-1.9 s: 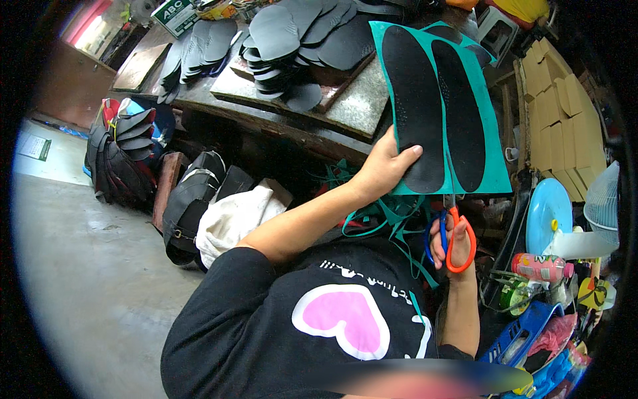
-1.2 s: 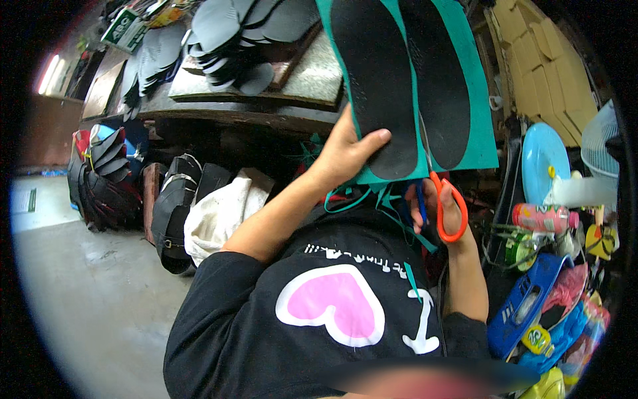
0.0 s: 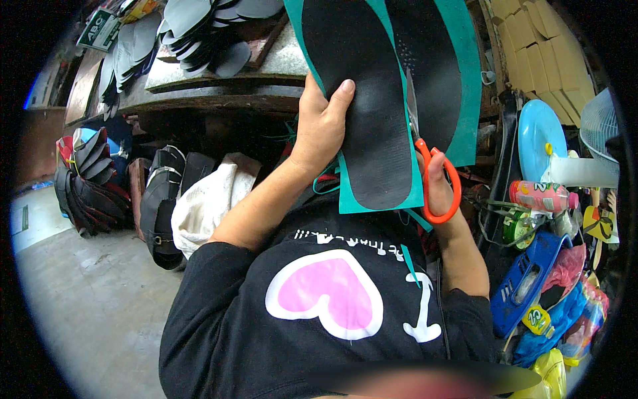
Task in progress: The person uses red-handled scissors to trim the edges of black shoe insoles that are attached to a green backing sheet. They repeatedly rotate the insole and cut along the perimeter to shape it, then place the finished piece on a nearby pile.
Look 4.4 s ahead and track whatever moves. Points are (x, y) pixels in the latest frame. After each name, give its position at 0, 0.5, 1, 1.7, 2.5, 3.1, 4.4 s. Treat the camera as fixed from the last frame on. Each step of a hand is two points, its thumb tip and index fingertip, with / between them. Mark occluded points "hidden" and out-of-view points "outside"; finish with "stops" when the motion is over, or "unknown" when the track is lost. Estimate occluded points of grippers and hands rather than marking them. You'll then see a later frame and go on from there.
scissors with red and blue handles: (419, 144) (419, 113) (393, 26) (421, 70) (422, 155) (424, 155) (436, 150)
black insole with green backing: (365, 100) (368, 99) (359, 79) (351, 68) (332, 46) (352, 63) (370, 84)
black insole with green backing: (431, 75) (427, 68) (411, 42) (455, 68) stops
left hand: (351, 81)/(340, 61) (353, 84)/(350, 67) (351, 75)/(353, 61) (344, 69)/(345, 54) (339, 60)/(312, 36) (355, 79)/(332, 47) (385, 126)/(369, 82)
right hand: (448, 152)/(393, 144) (445, 121)/(401, 149) (406, 14)/(375, 59) (391, 111)/(401, 87) (460, 186)/(397, 174) (463, 187)/(393, 180) (467, 174)/(396, 157)

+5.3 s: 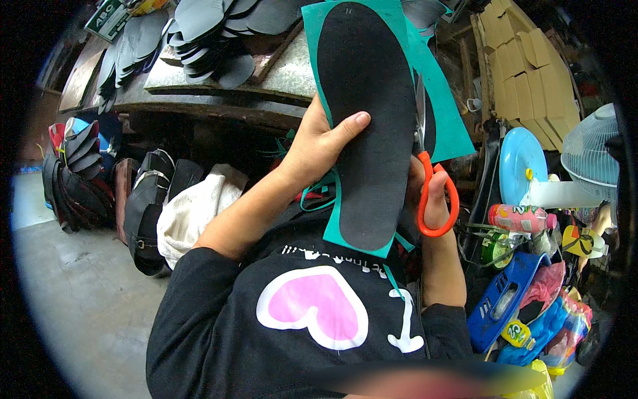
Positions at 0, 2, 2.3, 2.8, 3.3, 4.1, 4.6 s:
scissors with red and blue handles: (423, 154) (437, 139) (426, 148) (428, 147) (431, 147) (427, 166) (387, 153)
black insole with green backing: (373, 125) (362, 148) (361, 152) (357, 152) (340, 170) (295, 158) (249, 105)
left hand: (368, 113)/(353, 80) (366, 122)/(367, 90) (364, 115)/(363, 94) (364, 123)/(362, 99) (350, 145)/(356, 117) (298, 132)/(322, 116) (322, 112)/(340, 102)
right hand: (449, 175)/(387, 161) (472, 167)/(396, 146) (453, 177)/(388, 155) (457, 174)/(395, 170) (462, 172)/(398, 168) (463, 182)/(415, 198) (410, 176)/(374, 180)

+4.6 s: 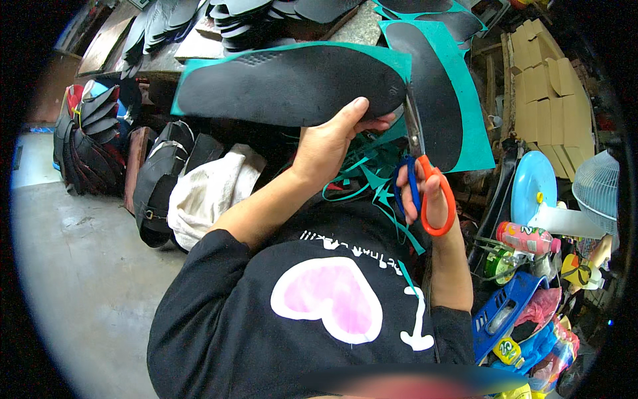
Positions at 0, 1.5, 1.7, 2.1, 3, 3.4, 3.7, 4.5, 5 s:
scissors with red and blue handles: (419, 156) (437, 182) (438, 182) (438, 185) (445, 190) (456, 188) (458, 201) (454, 178) (462, 165)
black insole with green backing: (291, 87) (336, 75) (338, 73) (364, 83) (398, 114) (416, 127) (411, 139) (410, 154) (421, 162)
left hand: (364, 106)/(380, 99) (391, 136)/(390, 128) (391, 137)/(390, 130) (390, 159)/(389, 147) (384, 203)/(389, 194) (425, 138)/(409, 91) (421, 141)/(406, 101) (414, 153)/(411, 123) (442, 108)/(437, 107)
right hand: (440, 180)/(400, 180) (464, 211)/(410, 197) (463, 210)/(418, 206) (465, 207)/(413, 210) (472, 214)/(414, 202) (471, 199)/(425, 167) (471, 206)/(424, 171) (476, 202)/(424, 200) (486, 188)/(427, 151)

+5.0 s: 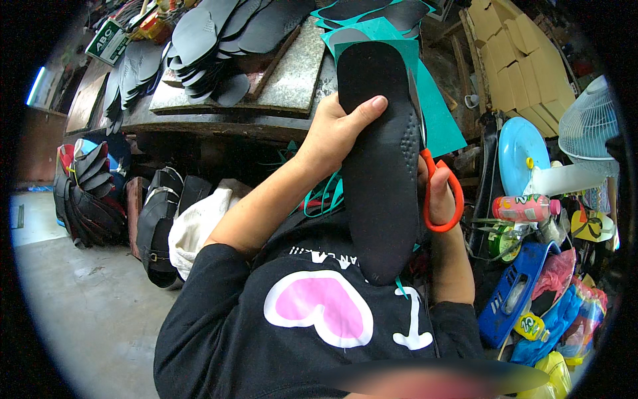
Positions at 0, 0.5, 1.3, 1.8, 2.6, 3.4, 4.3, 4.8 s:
scissors with red and blue handles: (426, 152) (431, 135) (435, 134) (433, 157) (406, 146) (415, 163) (411, 173) (482, 159)
black insole with green backing: (380, 160) (380, 152) (339, 152) (315, 164) (272, 108) (269, 89) (283, 93) (333, 78)
left hand: (385, 102)/(385, 102) (386, 86)/(388, 92) (381, 91)/(377, 92) (371, 123)/(363, 118) (350, 106)/(357, 109) (344, 114)/(341, 122) (340, 128)/(332, 131) (326, 120)/(326, 86)
right hand: (451, 169)/(391, 148) (460, 155)/(399, 151) (474, 156)/(407, 160) (471, 172)/(412, 186) (432, 169)/(380, 168) (447, 178)/(399, 193) (433, 196)/(398, 203) (464, 161)/(464, 158)

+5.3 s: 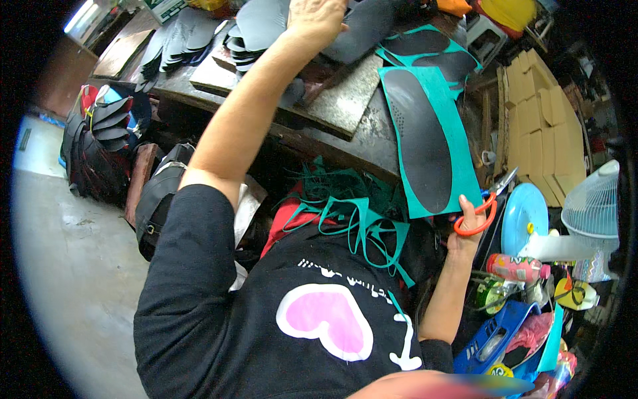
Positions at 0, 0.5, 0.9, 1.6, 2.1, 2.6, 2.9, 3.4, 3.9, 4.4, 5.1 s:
scissors with red and blue handles: (490, 198) (523, 239) (517, 228) (432, 238) (434, 237) (433, 242) (436, 241) (441, 236) (438, 232) (441, 236) (439, 219)
black insole with green backing: (361, 28) (369, 49) stops
black insole with green backing: (424, 140) (445, 235) (419, 119) (401, 126) (398, 137) (399, 146) (407, 159) (416, 165) (420, 178) (418, 177) (413, 165)
left hand: (355, 32)/outside (406, 208)/(447, 163) (367, 147)/(365, 141) (378, 156)/(370, 144) (377, 172)/(371, 164) (373, 184)/(368, 177) (374, 198)/(372, 190) (377, 212)/(379, 199) (376, 215)/(377, 199) (372, 217)/(373, 202) (385, 182)/(383, 155)
right hand: (461, 198)/(476, 187) (486, 277)/(482, 235) (499, 241)/(489, 224) (444, 269)/(408, 238) (457, 272)/(404, 247) (456, 274)/(405, 259) (460, 266)/(402, 247) (458, 261)/(401, 237) (446, 256)/(412, 233) (455, 262)/(409, 251) (450, 238)/(415, 222)

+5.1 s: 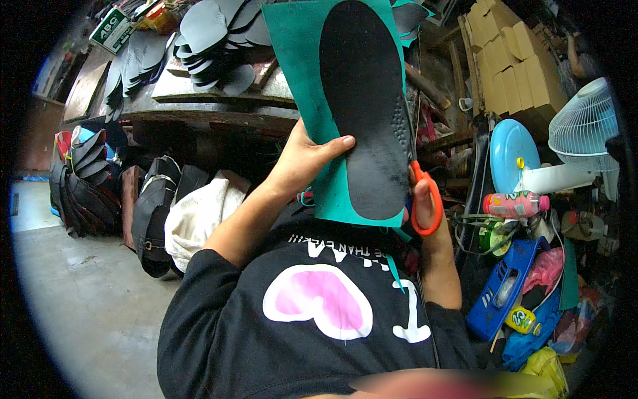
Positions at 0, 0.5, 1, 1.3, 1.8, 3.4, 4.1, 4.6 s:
scissors with red and blue handles: (415, 165) (429, 172) (430, 154) (426, 153) (434, 148) (434, 153) (435, 161) (419, 164)
black insole with green backing: (364, 112) (381, 132) (385, 146) (375, 144) (373, 159) (360, 173) (332, 169) (293, 94)
left hand: (350, 140)/(344, 115) (368, 161)/(362, 150) (371, 174)/(364, 156) (361, 174)/(356, 157) (346, 182)/(347, 156) (330, 192)/(334, 161) (293, 178)/(305, 142) (306, 135)/(332, 106)
right hand: (429, 180)/(393, 174) (442, 173)/(390, 149) (446, 172)/(393, 145) (441, 167)/(393, 155) (458, 166)/(403, 168) (455, 172)/(403, 178) (463, 179)/(419, 190) (442, 182)/(401, 191)

